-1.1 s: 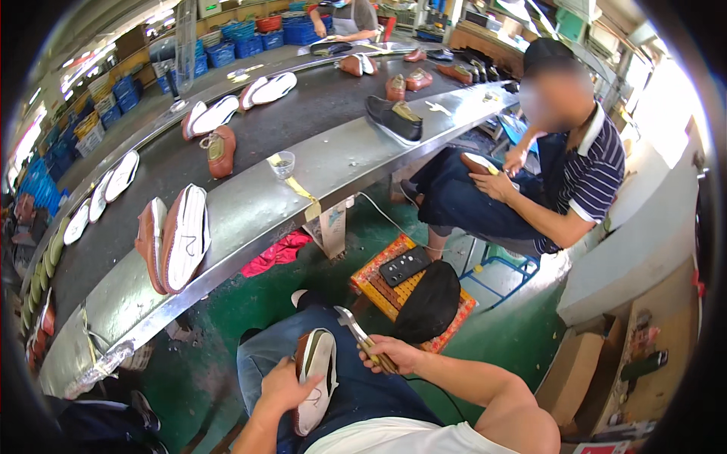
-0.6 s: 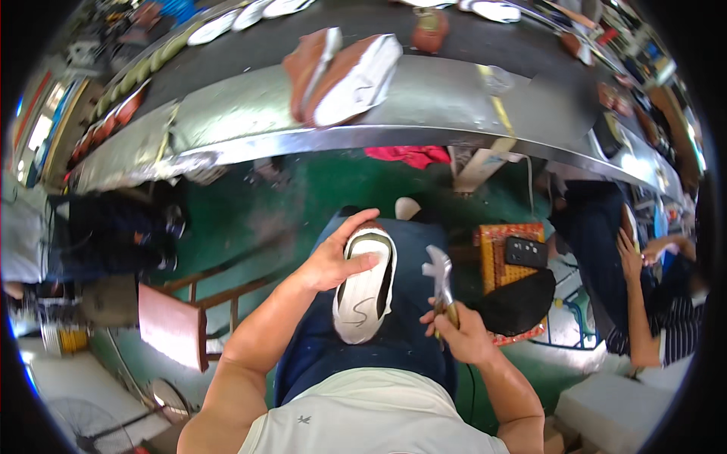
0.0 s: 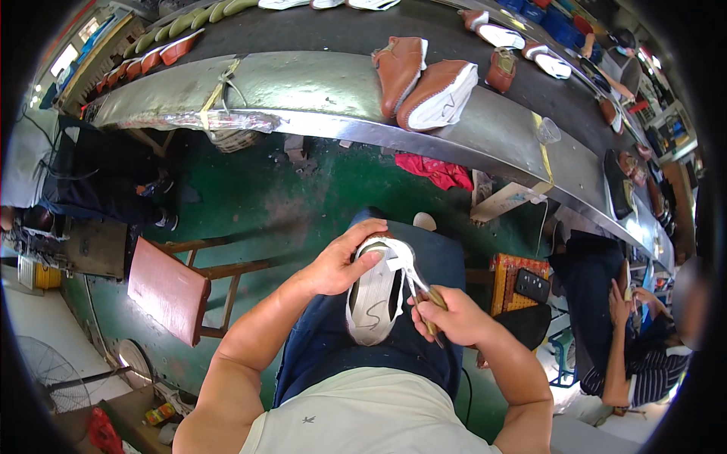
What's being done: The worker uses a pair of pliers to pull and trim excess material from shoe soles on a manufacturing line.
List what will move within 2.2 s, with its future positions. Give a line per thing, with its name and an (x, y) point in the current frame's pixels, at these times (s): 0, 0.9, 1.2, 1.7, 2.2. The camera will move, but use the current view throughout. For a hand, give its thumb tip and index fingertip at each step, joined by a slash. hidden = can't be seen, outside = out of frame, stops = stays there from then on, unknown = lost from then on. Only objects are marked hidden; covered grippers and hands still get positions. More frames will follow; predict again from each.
brown shoe with white underside: (375, 289) (374, 287) (374, 289) (378, 288) (391, 283)
metal lasting pliers: (423, 293) (408, 284) (407, 293) (415, 265) (420, 302)
left hand: (377, 254)/(384, 228) (369, 254)/(379, 228) (373, 257)/(379, 233) (378, 255)/(384, 229) (364, 297)/(368, 274)
right hand: (416, 308)/(409, 310) (406, 302)/(412, 288) (408, 311)/(418, 299) (412, 278)/(417, 273) (400, 309)/(412, 300)

